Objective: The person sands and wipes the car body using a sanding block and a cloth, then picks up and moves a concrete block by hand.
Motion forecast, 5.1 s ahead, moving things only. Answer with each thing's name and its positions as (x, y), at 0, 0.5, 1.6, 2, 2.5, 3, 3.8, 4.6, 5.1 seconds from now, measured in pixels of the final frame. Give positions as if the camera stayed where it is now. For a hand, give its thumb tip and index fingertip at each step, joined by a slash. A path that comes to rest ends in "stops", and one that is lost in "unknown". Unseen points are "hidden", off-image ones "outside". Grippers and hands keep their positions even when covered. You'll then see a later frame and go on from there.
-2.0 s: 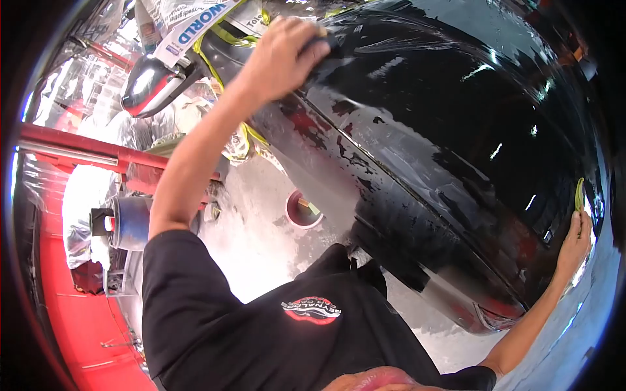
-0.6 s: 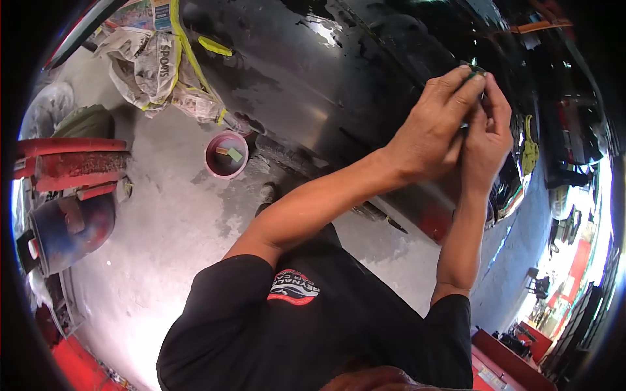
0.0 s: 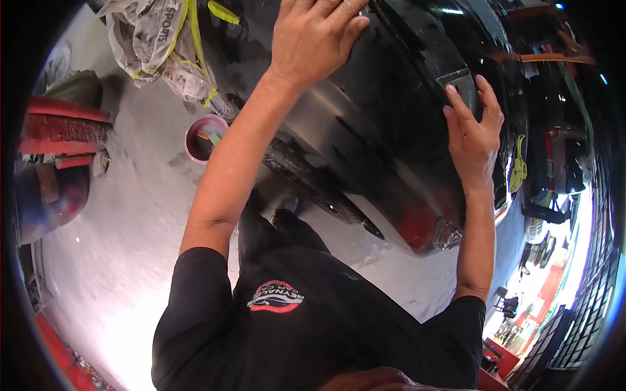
dark sanding block with sandpaper: (460, 90) (418, 26) (454, 72) (431, 52) (404, 10) outside outside outside outside
left hand: (367, 20)/outside (356, 16)/outside (356, 12)/outside (356, 12)/outside (354, 10)/outside (348, 11)/outside (346, 9)/outside (348, 11)/outside outside
right hand: (450, 108)/(449, 87) (401, 48)/(401, 22) (450, 89)/(442, 67) (431, 75)/(420, 52) (398, 25)/outside outside outside outside outside

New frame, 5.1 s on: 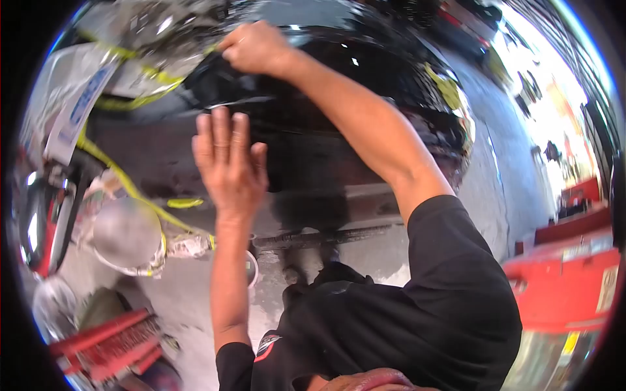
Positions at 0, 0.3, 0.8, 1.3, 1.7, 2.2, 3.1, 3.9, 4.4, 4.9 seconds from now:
dark sanding block with sandpaper: (219, 48) (399, 110) (408, 119) (438, 134) (405, 128) (403, 134) (374, 126) (371, 121) hidden hidden
left hand: (255, 140)/(242, 113) (248, 123)/(243, 95) (260, 127)/(256, 103) (324, 133)/(313, 114) (326, 135)/(310, 119) (327, 136)/(309, 119) (326, 139)/(311, 128) (324, 137)/(309, 127) (325, 140)/(310, 131) (299, 151)/(283, 142)
right hand: (228, 54)/(222, 49) (398, 126)/(390, 112) (412, 133)/(403, 125) (439, 145)/(437, 141) (409, 137)/(404, 136) (408, 145)/(402, 142) (384, 133)/(377, 129) (374, 133)/(367, 133) (358, 142)/(353, 138) (333, 138)/(324, 135)

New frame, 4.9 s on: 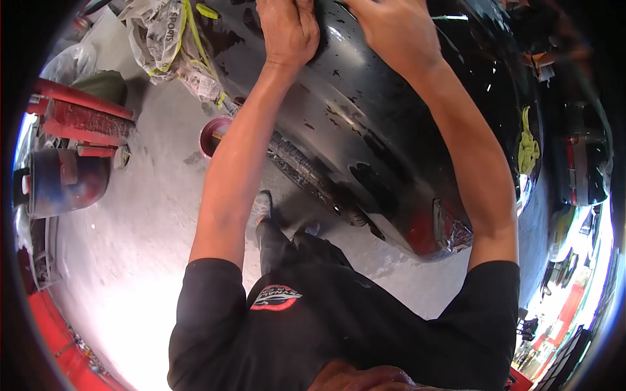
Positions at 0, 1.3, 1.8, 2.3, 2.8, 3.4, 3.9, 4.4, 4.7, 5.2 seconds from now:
left hand: outside outside outside outside outside stops
right hand: (359, 13)/(350, 1) outside outside outside outside outside outside outside outside outside

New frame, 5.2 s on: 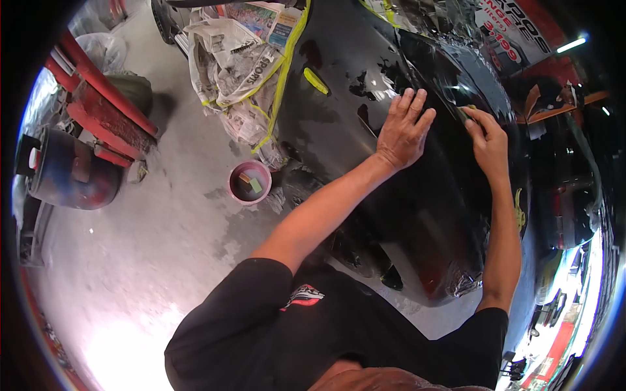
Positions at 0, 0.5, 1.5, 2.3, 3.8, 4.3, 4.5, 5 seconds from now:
dark sanding block with sandpaper: (468, 115) (503, 267) (438, 348) (354, 372) (506, 252) (457, 106) (482, 145) (466, 109)
left hand: (427, 127)/(434, 112) (456, 92)/(439, 49) (471, 123)/(474, 98) (472, 147)/(475, 128) (447, 96)/(451, 84) (440, 89)/(448, 82) (442, 91)/(451, 84) (443, 95)/(448, 85)
right hand: (471, 122)/(468, 110) (500, 275)/(506, 265) (441, 349)/(442, 348) (356, 372)/(355, 371) (500, 260)/(507, 251) (452, 117)/(452, 106) (475, 157)/(480, 142) (454, 124)/(455, 114)

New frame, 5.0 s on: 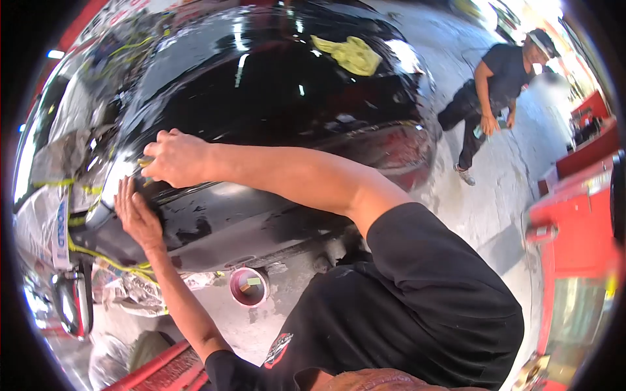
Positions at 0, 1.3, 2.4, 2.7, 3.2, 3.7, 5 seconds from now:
dark sanding block with sandpaper: (148, 161) (495, 155) (480, 93) (476, 56) hidden hidden (424, 72)
left hand: (134, 194)/(130, 177) (312, 103)/(292, 94) (444, 56)/(440, 54) (474, 24)/(472, 26) (481, 11)/(475, 9) outside (424, 72)/(423, 76)
right hand: (160, 181)/(153, 176) (497, 151)/(495, 148) (477, 88)/(476, 91) (475, 54)/(471, 52) (460, 64)/(459, 65) (431, 44)/(427, 45) (401, 32)/(396, 32)

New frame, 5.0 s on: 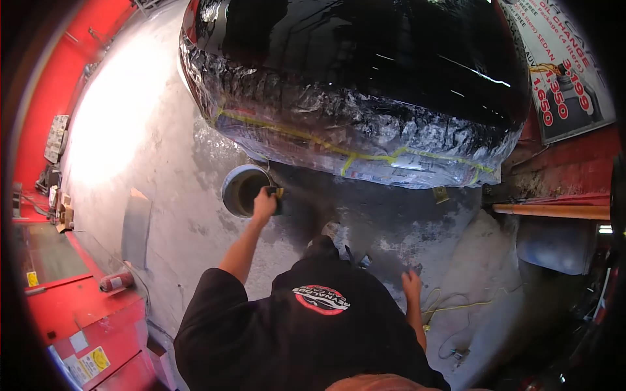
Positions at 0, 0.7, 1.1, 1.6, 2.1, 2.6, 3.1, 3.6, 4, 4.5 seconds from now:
dark sanding block with sandpaper: (276, 199) (311, 210) (379, 209) (443, 214) (521, 199) (497, 194) (497, 205) (505, 189) (514, 164) (511, 208)
left hand: (273, 193)/(269, 186) (318, 214)/(313, 208) (381, 212)/(378, 204) (445, 215)/(443, 210) (520, 199)/(523, 195) (498, 194)/(495, 190) (499, 206)/(494, 202) (507, 188)/(502, 186) (516, 164)/(510, 160) (511, 203)/(504, 206)
right hand: (403, 273)/(409, 269) (413, 294)/(417, 292) (439, 303)/(440, 302) (484, 274)/(485, 271) (498, 269)/(497, 269) (520, 245)/(519, 245) (555, 193)/(553, 189) (554, 161)/(552, 158) (544, 153)/(541, 151) (535, 123)/(530, 119)

